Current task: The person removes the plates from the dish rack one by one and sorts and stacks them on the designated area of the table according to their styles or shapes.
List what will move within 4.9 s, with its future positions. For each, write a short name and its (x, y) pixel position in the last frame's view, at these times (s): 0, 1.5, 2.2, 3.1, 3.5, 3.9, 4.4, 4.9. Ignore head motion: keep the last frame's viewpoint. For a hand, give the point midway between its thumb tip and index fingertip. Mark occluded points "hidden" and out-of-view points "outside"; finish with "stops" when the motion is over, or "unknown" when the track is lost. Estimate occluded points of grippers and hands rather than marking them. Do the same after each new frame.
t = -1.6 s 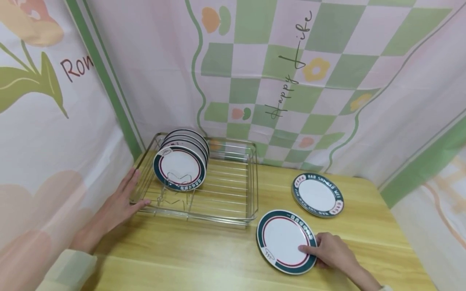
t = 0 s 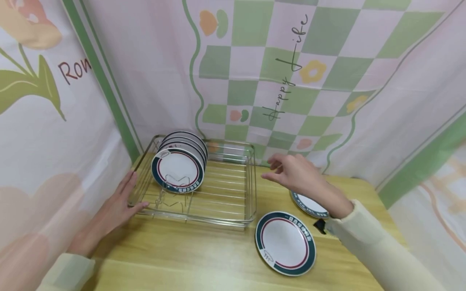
green-rimmed plate with red ring: (177, 171) (177, 170) (175, 173) (175, 172) (179, 166) (189, 153) (208, 145) (250, 141)
right hand: (275, 170) (204, 160) (198, 169) (198, 169) (204, 164) (215, 155) (235, 148) (274, 144)

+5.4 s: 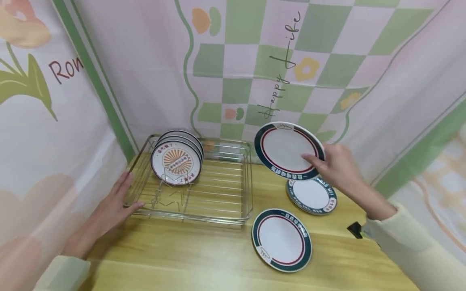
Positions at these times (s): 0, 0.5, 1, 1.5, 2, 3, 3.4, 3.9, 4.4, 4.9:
green-rimmed plate with red ring: (289, 150) (310, 180) (310, 208) (302, 225) (298, 230) (293, 235) (289, 237) (284, 238) (281, 238) (274, 241)
right hand: (314, 158) (340, 188) (338, 212) (329, 224) (325, 225) (320, 237) (318, 238) (314, 238) (310, 235) (315, 229)

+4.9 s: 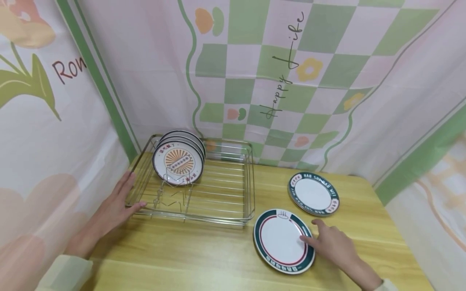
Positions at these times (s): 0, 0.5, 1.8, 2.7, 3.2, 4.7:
right hand: (317, 230) (309, 206) (219, 157) (206, 157) (206, 159) (201, 159)

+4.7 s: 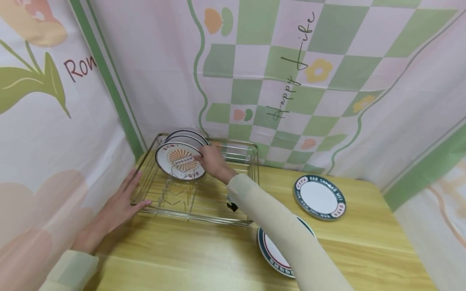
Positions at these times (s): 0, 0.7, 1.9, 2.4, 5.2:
white plate with orange sunburst: (181, 161) (194, 146) (264, 142) (301, 155) hidden
right hand: (206, 159) (220, 145) (293, 148) (332, 163) unknown

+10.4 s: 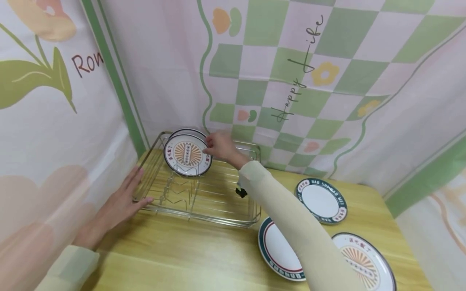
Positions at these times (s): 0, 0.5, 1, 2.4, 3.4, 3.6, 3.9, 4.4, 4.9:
white plate with orange sunburst: (187, 155) (187, 156) (186, 158) (199, 140) (241, 132) (250, 136) (267, 144) (309, 169) (345, 201)
right hand: (215, 148) (211, 154) (209, 155) (222, 139) (264, 136) (274, 141) (292, 149) (335, 179) (376, 216)

